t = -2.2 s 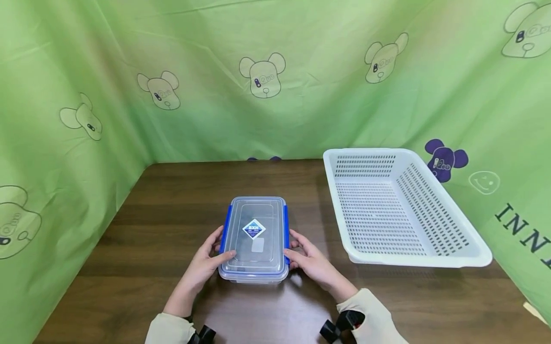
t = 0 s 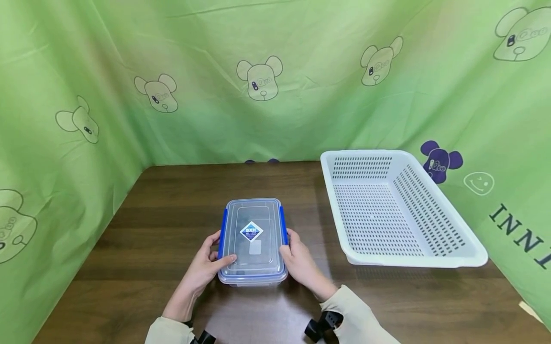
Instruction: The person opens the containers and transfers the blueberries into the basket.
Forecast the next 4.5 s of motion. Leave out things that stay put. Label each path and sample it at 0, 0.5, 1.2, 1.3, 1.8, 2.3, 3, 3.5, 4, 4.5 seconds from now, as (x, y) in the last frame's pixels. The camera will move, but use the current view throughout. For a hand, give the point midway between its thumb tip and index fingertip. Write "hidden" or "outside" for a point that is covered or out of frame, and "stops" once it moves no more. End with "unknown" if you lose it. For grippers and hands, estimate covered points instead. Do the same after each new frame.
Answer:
left hand: (244, 244) (244, 244) (242, 243) (242, 243) (236, 240) (237, 241) (237, 240) (238, 240) (235, 240) (232, 244)

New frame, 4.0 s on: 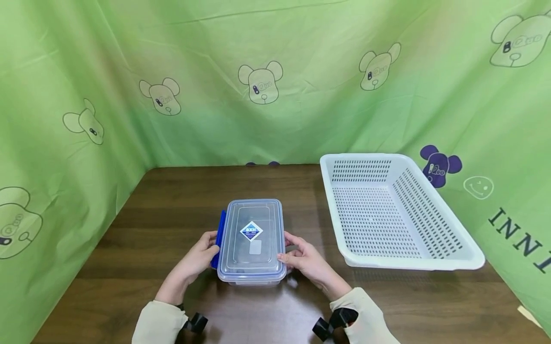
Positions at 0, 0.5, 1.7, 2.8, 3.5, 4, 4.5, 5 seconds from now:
clear plastic lid with diamond label: (252, 237) (252, 237) (253, 237) (233, 233) (187, 243) (166, 262) (167, 276) (171, 277)
left hand: (234, 240) (232, 245) (238, 248) (216, 243) (169, 256) (146, 274) (152, 284) (152, 282)
right hand: (294, 245) (294, 245) (296, 248) (279, 245) (235, 255) (210, 280) (206, 299) (205, 301)

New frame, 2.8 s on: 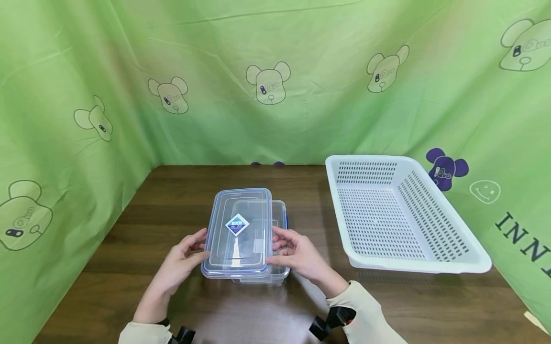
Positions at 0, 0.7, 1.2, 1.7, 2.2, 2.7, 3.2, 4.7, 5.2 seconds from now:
clear plastic lid with diamond label: (239, 231) (194, 240) (173, 258) (174, 272) stops
left hand: (222, 241) (176, 252) (153, 270) (158, 280) (159, 278) (178, 253) (220, 250) (238, 255) (239, 255)
right hand: (284, 244) (240, 253) (216, 278) (212, 296) (211, 298) (222, 290) (239, 262) (255, 263) (255, 263)

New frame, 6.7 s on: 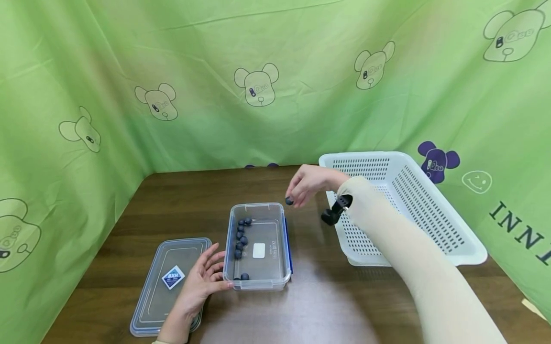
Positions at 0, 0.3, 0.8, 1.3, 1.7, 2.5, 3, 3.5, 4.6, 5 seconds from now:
blueberry: (289, 201) (315, 191) (349, 190) (356, 204) (356, 211) stops
right hand: (304, 199) (330, 189) (363, 188) (370, 204) (371, 210) (371, 203) (356, 177) (320, 181) (259, 260) (255, 274)

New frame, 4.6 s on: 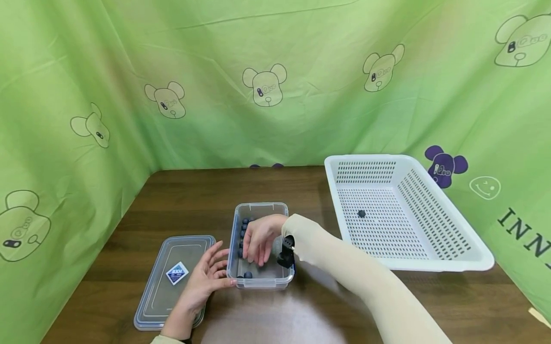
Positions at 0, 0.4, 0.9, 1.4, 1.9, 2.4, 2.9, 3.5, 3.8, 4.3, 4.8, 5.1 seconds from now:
blueberry: (248, 275) (248, 275) (249, 275) (250, 266) (261, 240) (286, 214) (322, 193) (360, 196) (372, 203) (371, 213) stops
right hand: (263, 260) (259, 273) (261, 278) (263, 267) (276, 239) (301, 213) (336, 193) (374, 196) (385, 203) (384, 213) (383, 214) (384, 205)

